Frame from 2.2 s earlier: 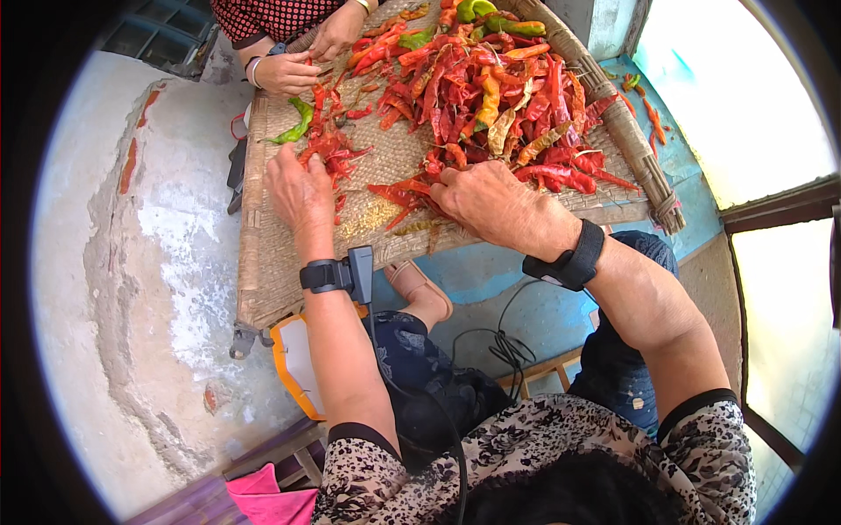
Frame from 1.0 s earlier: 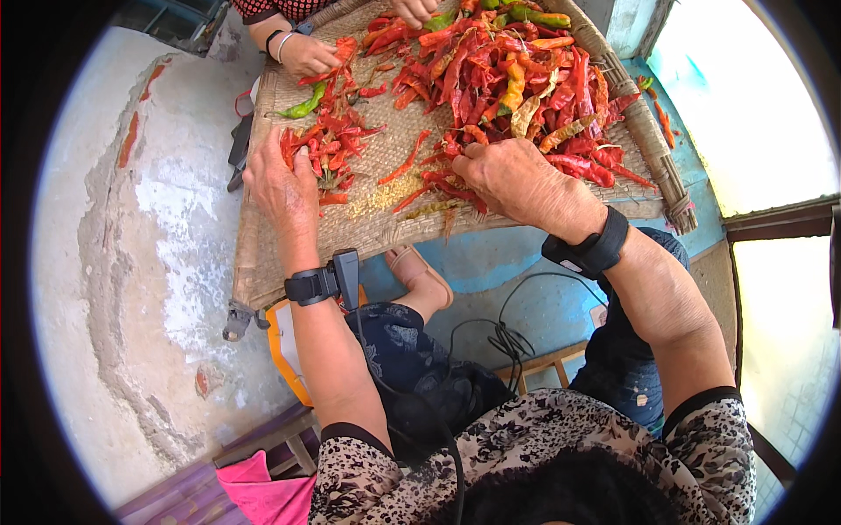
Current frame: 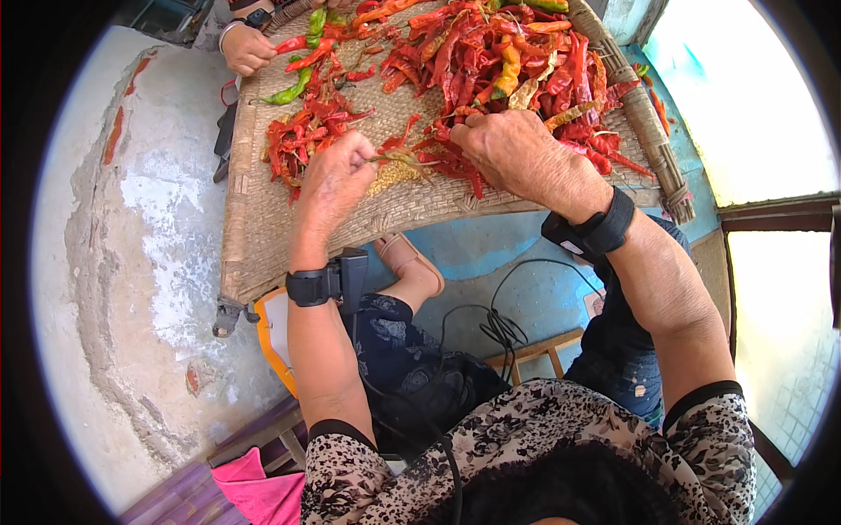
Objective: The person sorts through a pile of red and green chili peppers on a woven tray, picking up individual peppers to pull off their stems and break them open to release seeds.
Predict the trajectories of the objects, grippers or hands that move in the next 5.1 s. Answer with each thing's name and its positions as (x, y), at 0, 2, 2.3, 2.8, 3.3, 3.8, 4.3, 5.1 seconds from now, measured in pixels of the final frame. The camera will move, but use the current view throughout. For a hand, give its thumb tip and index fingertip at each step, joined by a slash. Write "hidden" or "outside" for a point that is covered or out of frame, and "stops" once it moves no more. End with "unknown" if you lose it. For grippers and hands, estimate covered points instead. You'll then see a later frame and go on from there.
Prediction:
wrinkled red chili pepper: hidden hidden hidden hidden hidden (426, 141) (387, 133) hidden
long flat red chili pepper: hidden hidden hidden hidden hidden (423, 166) (423, 166) (403, 167)
left hand: (368, 166)/(365, 159) (338, 141)/(332, 133) (411, 160)/(408, 154) (417, 162)/(412, 156) (310, 141)/(295, 132) (396, 139)/(389, 136) (353, 125)/(346, 125) (356, 149)/(360, 129)

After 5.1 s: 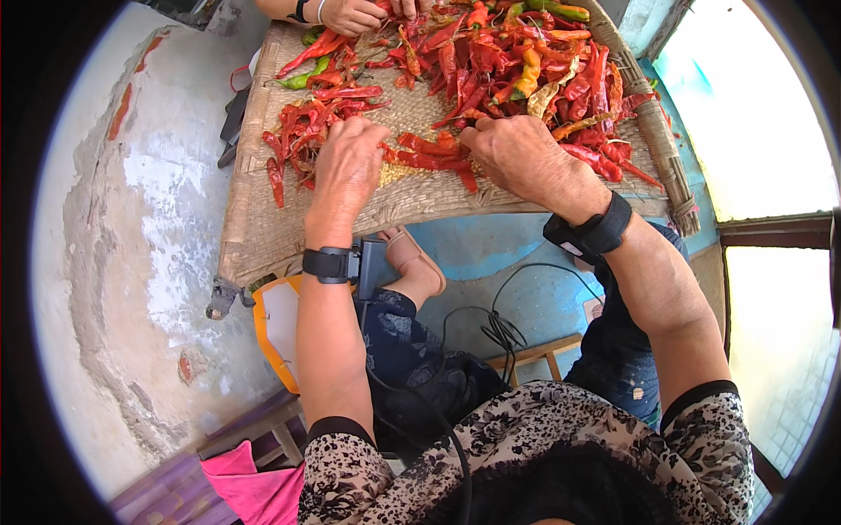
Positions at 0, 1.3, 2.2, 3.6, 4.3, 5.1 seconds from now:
tapered orange-red chili pepper: hidden hidden (441, 165) (442, 149) (384, 164) (310, 190)
left hand: (371, 141)/(377, 121) (406, 144)/(409, 132) (419, 161)/(412, 147) (411, 144)/(421, 126) (294, 143)/(278, 134) (435, 112)/(428, 108)
right hand: (482, 147)/(480, 140) (485, 155)/(482, 146) (483, 156)/(475, 143) (481, 165)/(471, 151) (483, 173)/(471, 159) (484, 188)/(471, 175)

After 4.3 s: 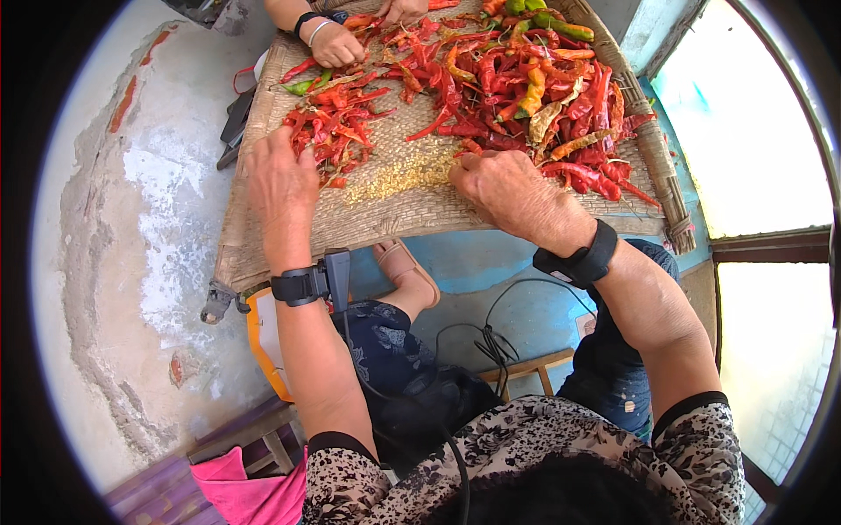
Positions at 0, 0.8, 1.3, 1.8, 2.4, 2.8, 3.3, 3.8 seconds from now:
tapered orange-red chili pepper: (392, 174) (317, 196) stops
left hand: (296, 148)/(280, 138) (439, 124)/(431, 120) (416, 107)/(405, 96) (424, 132)/(412, 135) (439, 81)/(423, 59) (434, 117)/(427, 105) (397, 116)/(401, 92) (306, 113)/(283, 91)
right hand: (483, 187)/(473, 173) (484, 203)/(472, 189) (478, 202)/(468, 189) (476, 202)/(471, 192) (479, 205)/(475, 192) (487, 204)/(478, 189) (479, 204)/(474, 195) (480, 205)/(476, 198)

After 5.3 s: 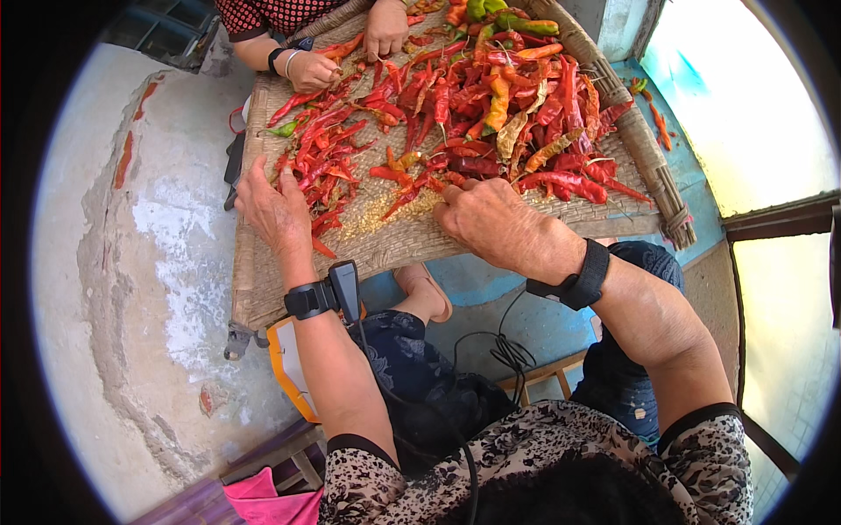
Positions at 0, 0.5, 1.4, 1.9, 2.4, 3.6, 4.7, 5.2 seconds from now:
curved orange-red chili pepper: (389, 175) (397, 179) (341, 139) (305, 154) hidden hidden hidden hidden
plump bright red chili pepper: hidden hidden hidden hidden hidden (324, 115) (303, 136) (303, 136)
left hand: (287, 164)/(277, 154) (393, 155)/(385, 143) (333, 163)/(325, 153) (407, 161)/(411, 138) (321, 155)/(318, 148) (333, 137)/(319, 130) (275, 186)/(265, 181) (293, 161)/(274, 151)

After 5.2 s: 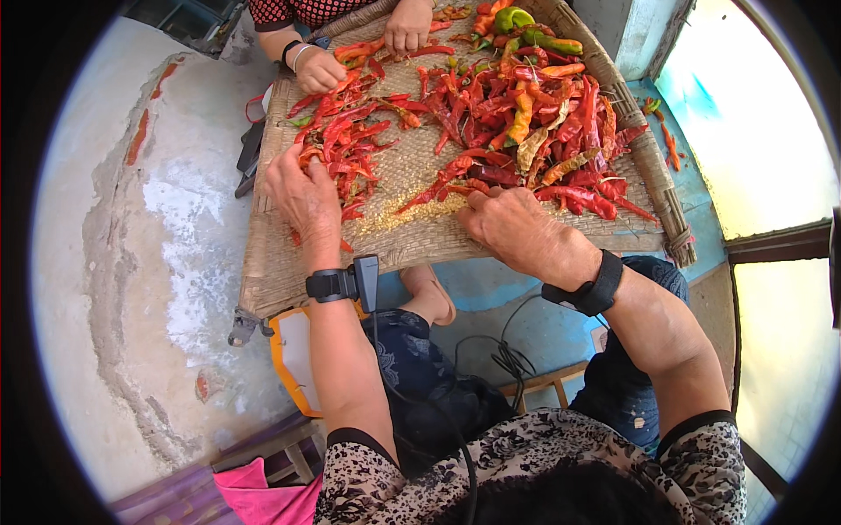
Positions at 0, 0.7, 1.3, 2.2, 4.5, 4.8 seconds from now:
broad red chili pepper: (485, 155) (485, 155) (485, 155) (322, 143) hidden hidden
left hand: (313, 155)/(295, 142) (435, 160)/(429, 152) (340, 153)/(327, 131) (303, 164)/(304, 163) (366, 182)/(372, 169) (373, 194)/(375, 189)

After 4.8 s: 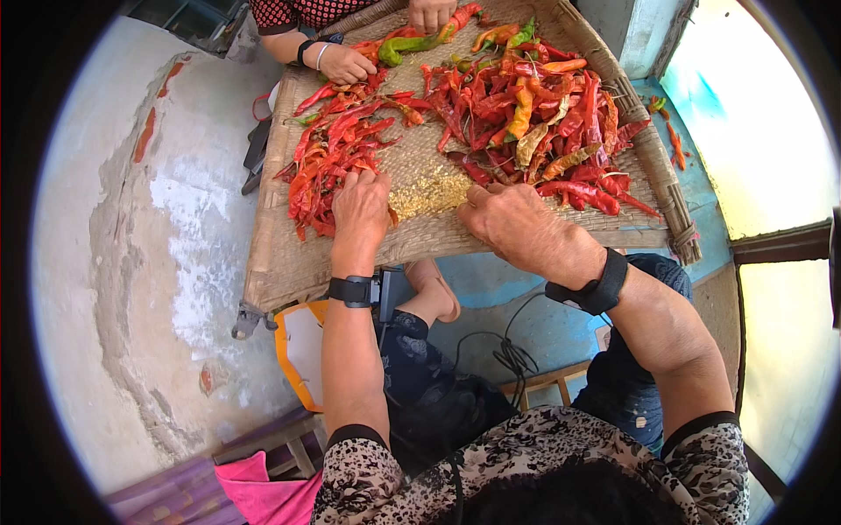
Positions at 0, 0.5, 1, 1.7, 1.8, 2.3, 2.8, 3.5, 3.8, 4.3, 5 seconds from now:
large glossy red chili pepper: hidden hidden hidden hidden hidden (457, 144) (457, 144) (454, 137) (342, 110) hidden hidden
left hand: (378, 191)/(380, 186) (367, 197)/(371, 192) (302, 175)/(286, 164) (460, 110)/(449, 96) (454, 125)/(447, 114) (412, 125)/(408, 113) (371, 131)/(358, 123) (440, 155)/(438, 152) (368, 131)/(361, 130) (424, 153)/(412, 150) (434, 128)/(412, 112)
right hand: (492, 223)/(484, 215) (491, 226)/(482, 215) (488, 226)/(480, 215) (493, 220)/(484, 207) (494, 219)/(485, 206) (482, 225)/(470, 213) (483, 228)/(471, 218) (498, 199)/(490, 187) (478, 205)/(473, 194) (482, 218)/(472, 202) (482, 217)/(473, 203)

